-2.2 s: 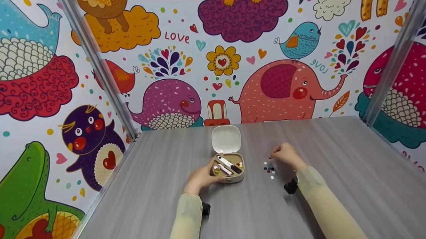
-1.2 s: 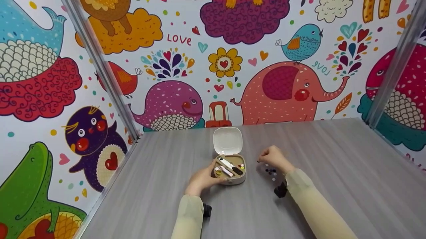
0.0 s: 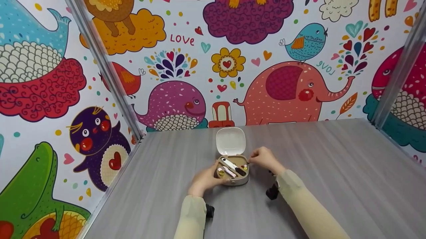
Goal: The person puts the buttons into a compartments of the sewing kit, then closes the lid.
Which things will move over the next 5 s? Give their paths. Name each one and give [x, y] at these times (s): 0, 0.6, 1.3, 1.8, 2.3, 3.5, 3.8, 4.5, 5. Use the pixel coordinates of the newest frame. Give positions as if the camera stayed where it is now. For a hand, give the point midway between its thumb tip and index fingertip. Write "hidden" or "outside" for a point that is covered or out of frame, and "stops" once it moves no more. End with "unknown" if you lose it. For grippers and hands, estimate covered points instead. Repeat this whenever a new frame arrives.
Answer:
right hand: [249, 164] [245, 164] [241, 165] [241, 166] [240, 167] [267, 162] [274, 165] [279, 173] [279, 173]

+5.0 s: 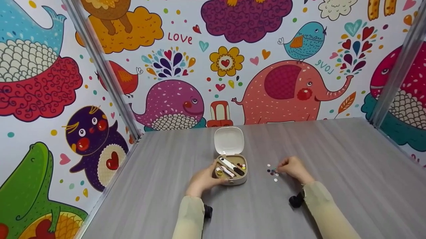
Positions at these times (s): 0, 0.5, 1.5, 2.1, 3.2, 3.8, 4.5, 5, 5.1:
dark brown button: [276, 171] [278, 170] [279, 170] [278, 169] [278, 160] [275, 161] [269, 160] [260, 161] [259, 161]
right hand: [277, 173] [278, 172] [279, 174] [281, 173] [279, 163] [276, 163] [270, 162] [260, 163] [260, 163]

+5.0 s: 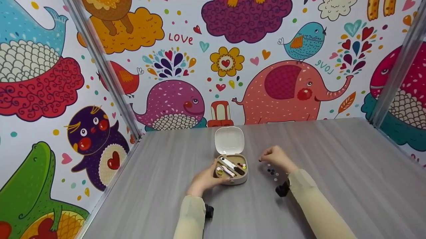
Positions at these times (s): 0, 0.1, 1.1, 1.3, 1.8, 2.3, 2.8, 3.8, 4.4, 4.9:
dark brown button: [260, 161] [259, 160] [247, 160] [246, 161] [242, 162] stops
right hand: [260, 163] [260, 163] [248, 161] [247, 162] [244, 163] [242, 164] [242, 164] [274, 167] [275, 171] [275, 171]

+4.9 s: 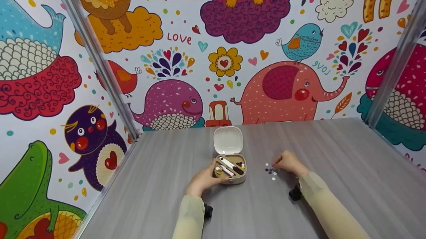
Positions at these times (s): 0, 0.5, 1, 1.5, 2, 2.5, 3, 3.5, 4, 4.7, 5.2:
blue button: [273, 166] [273, 165] [269, 157] [265, 157] [254, 159] [247, 158] [242, 159] stops
right hand: [273, 170] [273, 168] [270, 160] [265, 160] [254, 161] [245, 161] [242, 161] [242, 162] [241, 163] [250, 159] [265, 163]

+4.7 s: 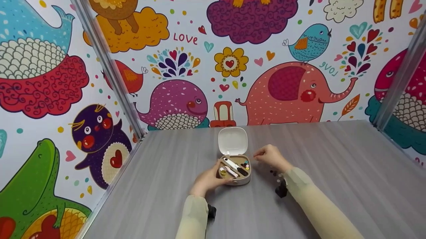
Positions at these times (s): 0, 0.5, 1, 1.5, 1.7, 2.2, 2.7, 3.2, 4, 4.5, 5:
white button: [271, 166] [271, 166] [271, 165] [270, 165] [271, 165] [272, 163] [270, 157] [265, 156] [247, 159] [241, 161] [240, 162]
right hand: [254, 161] [269, 165] [270, 169] [270, 170] [272, 170] [275, 167] [273, 160] [268, 159] [248, 162] [241, 164] [239, 165]

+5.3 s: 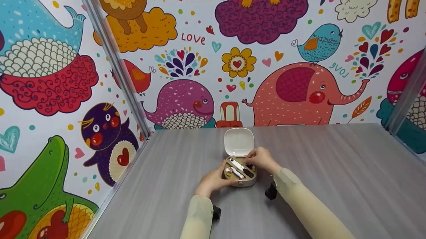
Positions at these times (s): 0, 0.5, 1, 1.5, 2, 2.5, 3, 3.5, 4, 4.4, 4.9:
dark green button: [281, 174] [281, 174] [281, 174] [281, 173] [283, 173] [282, 170] [282, 161] [277, 159] [265, 160] [256, 160] [249, 162]
right hand: [245, 165] [268, 164] [281, 173] [281, 176] [282, 177] [285, 174] [285, 164] [280, 162] [267, 163] [256, 163] [250, 164]

